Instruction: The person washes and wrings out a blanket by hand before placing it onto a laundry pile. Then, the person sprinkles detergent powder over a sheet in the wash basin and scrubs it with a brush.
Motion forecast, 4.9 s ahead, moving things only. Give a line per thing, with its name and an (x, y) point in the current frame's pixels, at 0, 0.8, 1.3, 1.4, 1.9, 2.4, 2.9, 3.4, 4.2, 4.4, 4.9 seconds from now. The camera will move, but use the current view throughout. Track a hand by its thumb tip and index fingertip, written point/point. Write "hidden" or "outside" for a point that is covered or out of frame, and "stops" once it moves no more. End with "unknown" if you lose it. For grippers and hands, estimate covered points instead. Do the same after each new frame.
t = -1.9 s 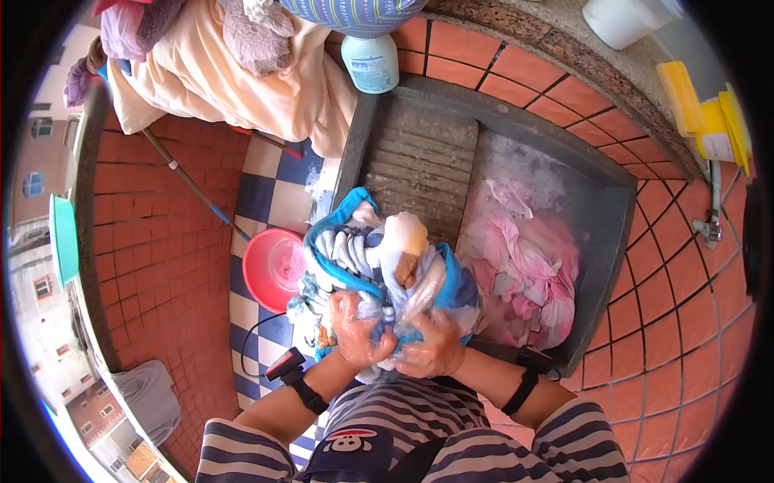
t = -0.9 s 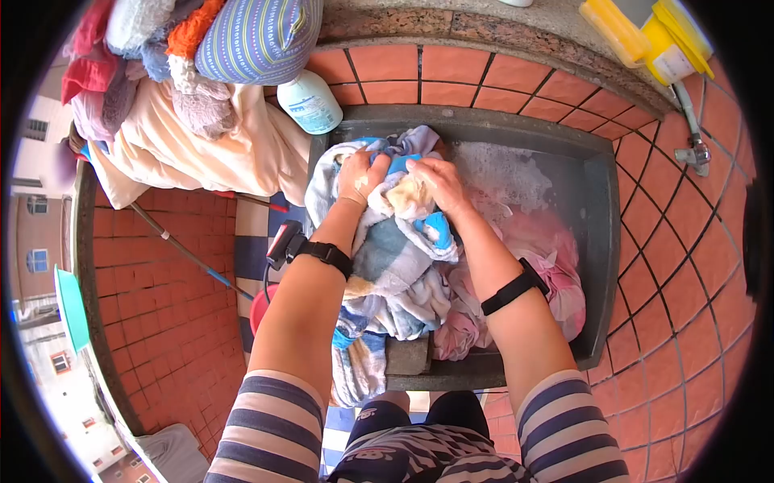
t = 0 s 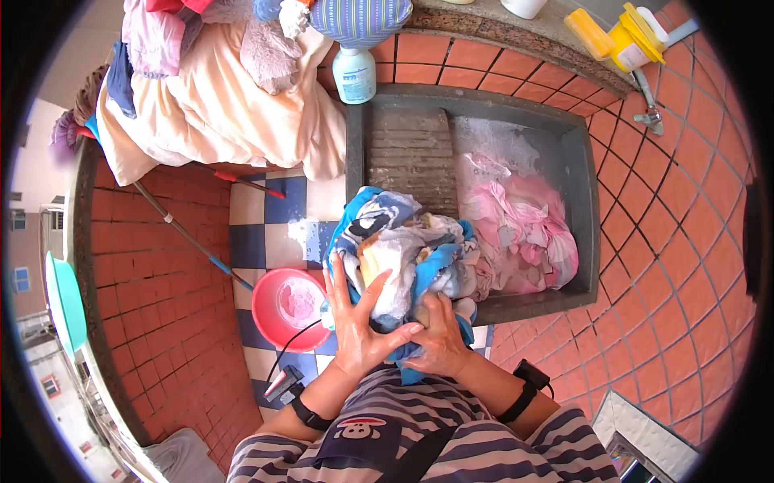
blue and white patterned fleece blanket: (399, 260) (419, 212) (424, 238) (429, 242) (404, 268) (408, 245) (410, 229) (409, 252) (429, 248) (449, 238) (466, 245)
left hand: (418, 322)/(386, 273) (420, 173)/(409, 155) (432, 189)/(426, 163) (439, 241)/(436, 215) (419, 317)/(383, 273) (402, 220)/(397, 216) (411, 171)/(406, 180) (412, 156)/(404, 152) (424, 319)/(362, 281) (429, 309)/(380, 261) (406, 264)/(406, 201)
right hand: (405, 350)/(405, 325) (425, 177)/(428, 189) (479, 135)/(474, 137) (479, 146)/(480, 147) (392, 312)/(407, 259) (406, 215)/(411, 209) (419, 159)/(417, 173) (419, 153)/(416, 166) (520, 228)/(516, 209) (583, 216)/(573, 201) (603, 264)/(594, 229)

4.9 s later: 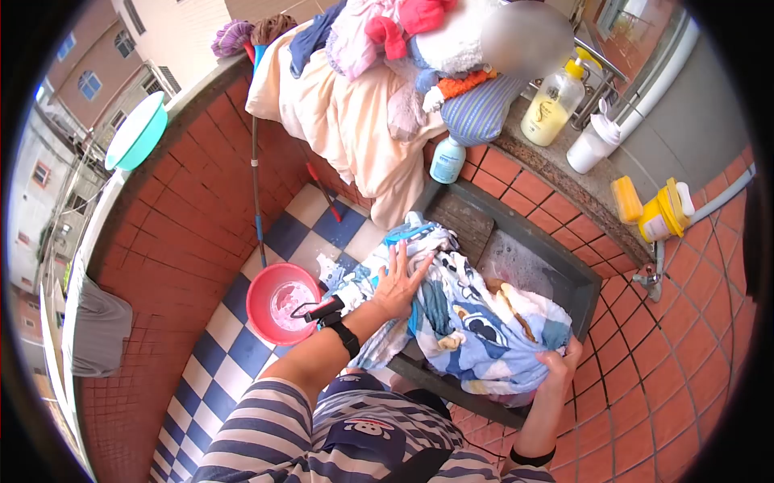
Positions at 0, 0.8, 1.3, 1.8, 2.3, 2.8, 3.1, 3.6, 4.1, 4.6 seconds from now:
blue and white patterned fleece blanket: (453, 308) (435, 314) (383, 290) (236, 107) (350, 11) (323, 46) (302, 87) stops
left hand: (405, 299)/(432, 253) (384, 301)/(375, 268) (328, 253)/(330, 246) (162, 93)/(181, 82) (312, 6)/(296, 1) (297, 42)/(287, 27) (301, 146)/(297, 131) (332, 139)/(339, 133) (265, 99)/(271, 104) (227, 183)/(225, 194)
right hand: (545, 348)/(548, 321) (507, 353)/(510, 327) (434, 308)/(453, 273) (212, 23)/outside outside (456, 335)/(457, 339) (455, 371)/(456, 375) (495, 404)/(495, 406) (464, 338)/(464, 344) (405, 258)/(412, 265)

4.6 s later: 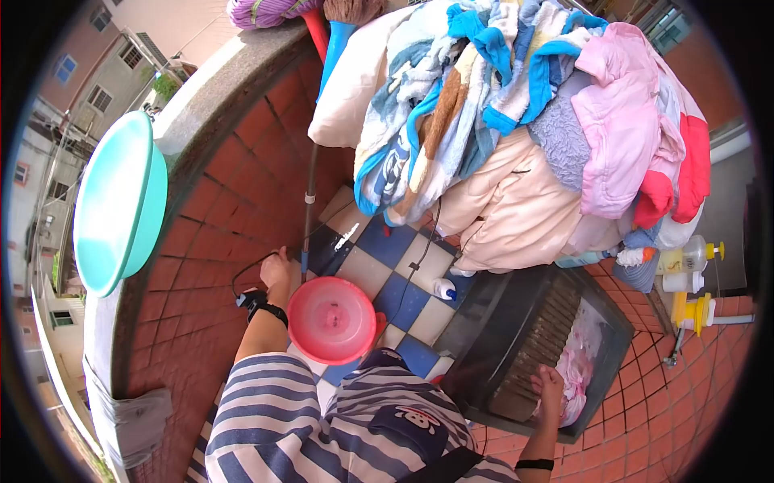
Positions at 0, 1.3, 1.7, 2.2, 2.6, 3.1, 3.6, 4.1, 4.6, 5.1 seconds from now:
pink checked sheet: (574, 372) (574, 372) (574, 372) (574, 372) (574, 372) (574, 372) (574, 372) (563, 386) (576, 390) (594, 392)
left hand: (283, 241)/(279, 255) (255, 304)/(262, 317) (216, 314)/(226, 326) (423, 368)/(448, 361) (521, 409)/(523, 407) (542, 413)/(541, 412) (540, 413)/(545, 398) (526, 410)/(545, 387) (581, 386)/(582, 385) (614, 365)/(615, 362)
right hand: (541, 363)/(539, 362) (413, 336)/(397, 326) (415, 338)/(414, 335) (559, 392)/(556, 388) (556, 417)/(562, 411) (514, 460)/(513, 460) outside outside (569, 415)/(588, 401) (616, 392)/(616, 388)

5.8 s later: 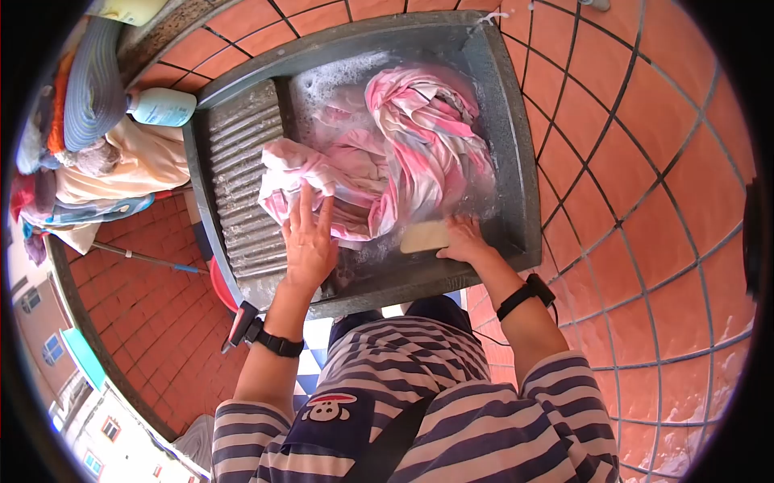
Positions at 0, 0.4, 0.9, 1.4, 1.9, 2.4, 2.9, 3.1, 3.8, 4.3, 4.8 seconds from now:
pink checked sheet: (381, 163) (380, 161) (292, 210) (285, 217) (314, 202) (291, 206) (161, 219) (190, 176) (312, 151) (278, 158) (314, 131)
cream scrubbing brush: (426, 237) (406, 239) (456, 224) (395, 202) (405, 239) (429, 201) hidden hidden (421, 218) stops
left hand: (333, 235)/(328, 189) (333, 204)/(334, 196) (96, 243)/(121, 217) (135, 289)/(147, 253) (242, 267)/(209, 220) (160, 303)/(132, 227) unknown
right hand: (441, 250)/(449, 214) (420, 248)/(420, 220) (455, 235)/(464, 210) (393, 200)/(381, 196) (412, 239)/(390, 236) (444, 188)/(430, 158) unknown

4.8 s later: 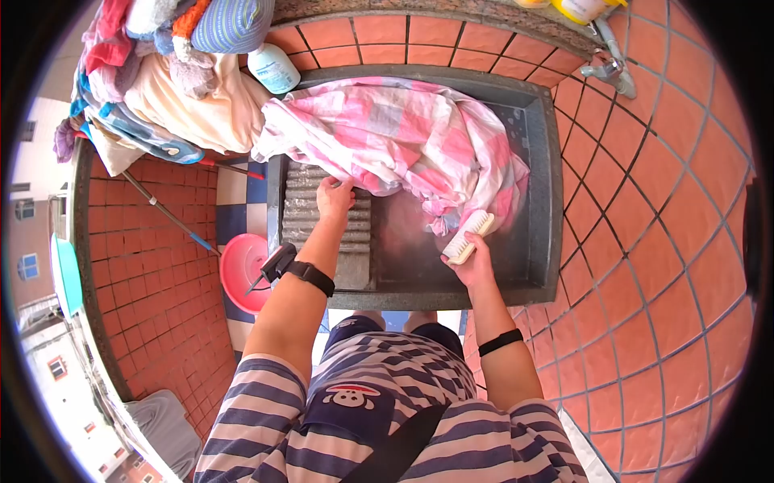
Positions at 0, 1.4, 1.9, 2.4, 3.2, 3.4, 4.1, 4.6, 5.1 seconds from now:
pink checked sheet: (399, 142) (392, 148) (389, 169) (382, 178) (383, 189) (389, 189) (389, 180) stops
cream scrubbing brush: (468, 237) (467, 178) (319, 207) (276, 252) (495, 200) (498, 245) (495, 252) stops
left hand: (352, 173)/(346, 176) (327, 154)/(327, 148) (290, 242)/(297, 239) (259, 257)/(273, 264) (277, 283)/(283, 290) (284, 279)/(260, 259) (311, 273)/(287, 254) stops
right hand: (466, 230)/(461, 226) (463, 172)/(462, 166) (312, 232)/(329, 177) (296, 244)/(292, 205) (489, 209)/(496, 181) (485, 248)/(512, 224) (494, 215)/(502, 212) outside (469, 1)/outside

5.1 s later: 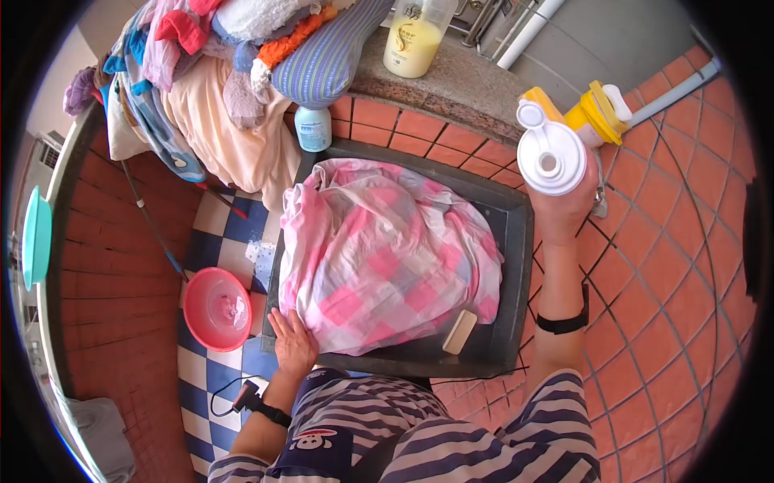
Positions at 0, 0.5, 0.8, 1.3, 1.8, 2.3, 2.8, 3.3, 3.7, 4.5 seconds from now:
white flip-top detergent bottle: (553, 159) (574, 238) (513, 196) (472, 143) (570, 212) (532, 331) (548, 325) (570, 302) (578, 275) (503, 61)
left hand: (306, 330)/(288, 308) (307, 330)/(289, 307) (307, 329)/(288, 306) (308, 327)/(289, 305) (308, 330)/(287, 305) (308, 339)/(294, 306) (301, 338)/(281, 321) (294, 340)/(295, 338) (298, 338)/(290, 325) (300, 335)/(297, 328)
right hand: (526, 158)/(577, 134) (566, 253)/(599, 226) (514, 224)/(541, 181) (480, 170)/(493, 122) (554, 229)/(592, 220) (520, 346)/(552, 327) (544, 340)/(570, 320) (560, 313)/(592, 298) (570, 265)/(601, 251) (496, 117)/(530, 104)

